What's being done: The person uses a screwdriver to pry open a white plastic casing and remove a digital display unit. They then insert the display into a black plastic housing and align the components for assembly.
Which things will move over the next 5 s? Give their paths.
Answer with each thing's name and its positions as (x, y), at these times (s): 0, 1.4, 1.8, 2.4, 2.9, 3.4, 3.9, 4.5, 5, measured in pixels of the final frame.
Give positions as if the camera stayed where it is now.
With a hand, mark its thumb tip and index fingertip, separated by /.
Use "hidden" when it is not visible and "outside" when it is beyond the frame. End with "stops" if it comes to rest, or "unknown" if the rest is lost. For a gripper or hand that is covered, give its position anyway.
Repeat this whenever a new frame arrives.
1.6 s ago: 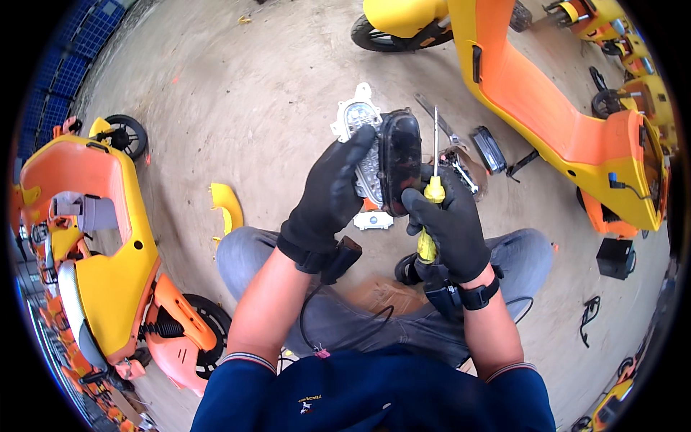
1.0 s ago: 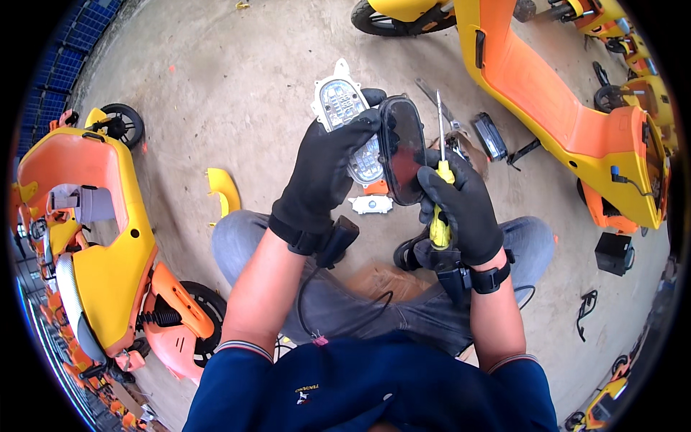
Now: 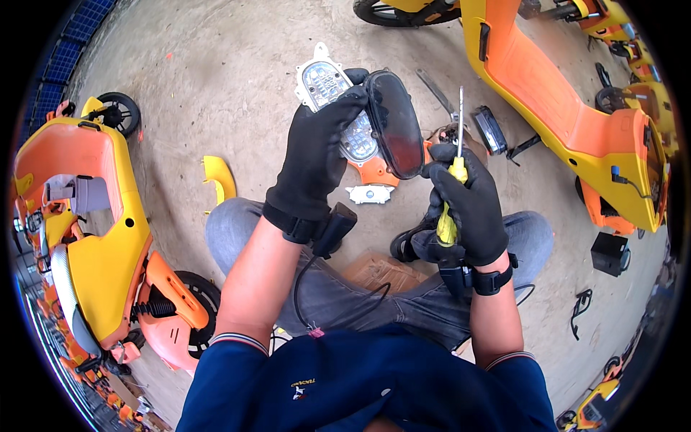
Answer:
white oval digital display unit: (339, 110) (355, 109) (348, 107) (307, 101) (297, 106) (287, 110) stops
dark tinted oval display cover: (394, 124) (406, 150) (369, 186) (374, 208) (372, 199) stops
yellow-handled screwdriver: (458, 170) (436, 158) (401, 188) (396, 203) (395, 190) (407, 168) (403, 167) (406, 166) (409, 164)
left hand: (355, 114)/(368, 90) (299, 68)/(379, 73) (288, 72)/(367, 73) (249, 73)/(328, 63) (233, 58)/(308, 56) (228, 56)/(300, 56) (225, 61)/(296, 62) (225, 70)/(292, 65) (222, 78)/(289, 66)
right hand: (437, 171)/(433, 154) (422, 155)/(421, 151) (387, 188)/(388, 187) (388, 212)/(392, 209) (389, 191)/(390, 186) (403, 170)/(409, 171) (399, 168)/(406, 167) (406, 178)/(410, 178) (395, 164)/(397, 162)

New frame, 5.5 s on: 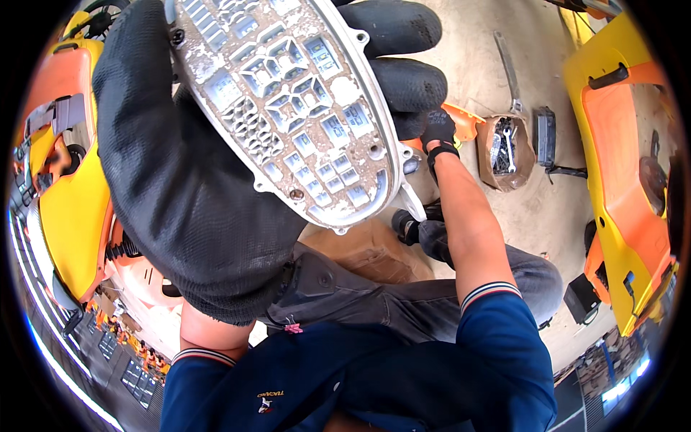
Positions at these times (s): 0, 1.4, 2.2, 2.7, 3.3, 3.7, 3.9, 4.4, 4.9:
white oval digital display unit: (283, 92) (277, 96) (376, 91) (464, 159) (477, 201) (477, 210) (475, 209) (477, 206) (476, 200)
yellow-handled screwdriver: hidden (451, 139) (490, 156) (557, 195) (562, 272) (545, 274) (540, 273) stops
left hand: (122, 29)/outside (112, 41)/outside outside/(427, 13) (420, 48)/(523, 117) (504, 205)/(520, 174) (502, 248)/(526, 188) (503, 249)/(525, 188) (502, 245)/(525, 191) (506, 238)/(525, 184)
right hand: (426, 113)/(424, 111) (429, 117)/(430, 116) (424, 125)/(424, 120) (532, 173)/(532, 164) (543, 249)/(551, 226) (523, 252)/(531, 225) (516, 253)/(519, 228) (509, 257)/(519, 228) (513, 259)/(516, 228)

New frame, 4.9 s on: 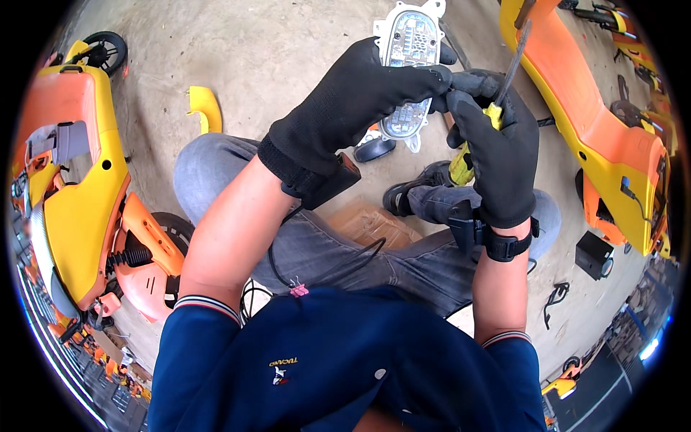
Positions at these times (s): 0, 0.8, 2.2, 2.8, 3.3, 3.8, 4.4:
white oval digital display unit: (410, 73) (381, 53) (336, 23) (338, 23) (342, 24) stops
yellow-handled screwdriver: (492, 114) (478, 124) (481, 122) (490, 125) (491, 128) (500, 125) (499, 117)
left hand: (439, 82)/(445, 61) (418, 56)/(416, 32) (367, 10)/outside (372, 14)/outside (381, 25)/(382, 1) (384, 40)/(388, 15) (374, 14)/(389, 7)
right hand: (457, 101)/(452, 87) (481, 97)/(473, 73) (516, 181)/(520, 134) (519, 189)/(521, 140) (520, 191)/(525, 142) (541, 179)/(552, 153) (537, 158)/(540, 140)

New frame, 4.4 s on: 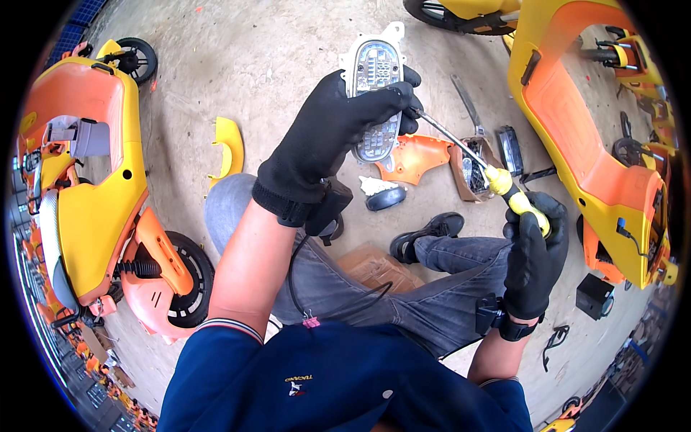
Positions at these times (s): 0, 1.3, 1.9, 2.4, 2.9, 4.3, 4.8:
white oval digital display unit: (377, 99) (378, 101) (378, 101) (417, 143) (426, 161) (426, 149) (429, 152)
yellow-handled screwdriver: (498, 178) (497, 177) (500, 176) (524, 174) (491, 193) (475, 190) (466, 188)
left hand: (402, 94)/(412, 82) (389, 70)/(415, 82) (409, 111)/(410, 81) (441, 161)/(447, 138) (446, 180)/(459, 157) (425, 166)/(455, 136) (424, 165)/(451, 138)
right hand: (528, 214)/(533, 197) (529, 210)/(529, 194) (538, 208)/(530, 194) (487, 208)/(486, 174) (453, 196)/(464, 180) (440, 197)/(452, 188) (437, 194)/(451, 186)

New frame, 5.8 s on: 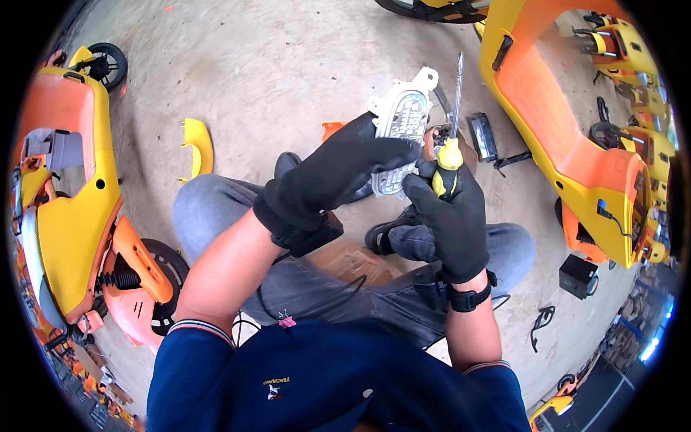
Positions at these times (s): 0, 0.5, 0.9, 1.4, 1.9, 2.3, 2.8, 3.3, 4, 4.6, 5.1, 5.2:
white oval digital display unit: (401, 138) (403, 130) (407, 129) (409, 135) (405, 130) (395, 108) (379, 90) (380, 89) (388, 89) (397, 102) (381, 102) (381, 103)
yellow-handled screwdriver: (449, 156) (441, 147) (437, 148) (441, 152) (448, 152) (473, 168) (505, 203) (485, 206) (482, 205) (474, 208) (459, 203) (459, 203)
left hand: (407, 146)/(420, 123) (413, 130)/(425, 121) (412, 134)/(420, 114) (409, 169)/(427, 127) (408, 147)/(424, 116) (397, 148)/(407, 92) (379, 128)/(399, 87) (381, 133)/(398, 81) (392, 149)/(406, 83) (394, 149)/(405, 106) (379, 144)/(395, 84) (381, 145)/(397, 84)
right hand: (410, 181)/(423, 170) (412, 174)/(416, 164) (413, 177)/(412, 162) (422, 180)/(417, 167) (439, 177)/(428, 163) (469, 213)/(473, 178) (515, 255)/(529, 217) (502, 254)/(519, 217) (501, 254)/(517, 216) (488, 258)/(509, 235) (480, 250)/(498, 226) (481, 249)/(497, 223)

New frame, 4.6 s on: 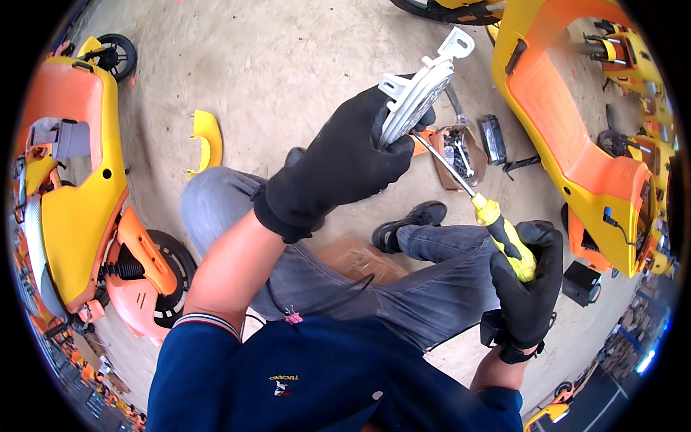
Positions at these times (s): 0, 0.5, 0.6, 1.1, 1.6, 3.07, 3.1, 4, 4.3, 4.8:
white oval digital display unit: (415, 100) (398, 100) (398, 101) (397, 105) (391, 105) (382, 98) (382, 98) (380, 92) (383, 96) (376, 89)
yellow-handled screwdriver: (486, 210) (471, 204) (471, 204) (464, 206) (467, 208) (452, 209) (452, 209) (448, 206) (443, 214) (447, 204)
left hand: (410, 148)/(422, 105) (395, 142)/(413, 83) (397, 143)/(414, 83) (391, 139)/(417, 85) (389, 143)/(418, 93) (382, 137)/(411, 79) (383, 137)/(411, 79) (379, 133)/(406, 71) (381, 137)/(410, 76) (376, 131)/(401, 66)
right hand: (498, 260)/(519, 237) (490, 252)/(509, 228) (491, 250)/(508, 226) (474, 255)/(489, 224) (479, 248)/(491, 221) (459, 248)/(473, 226) (460, 247)/(475, 226) (455, 242)/(471, 217) (461, 243)/(447, 238) (447, 243)/(474, 211)

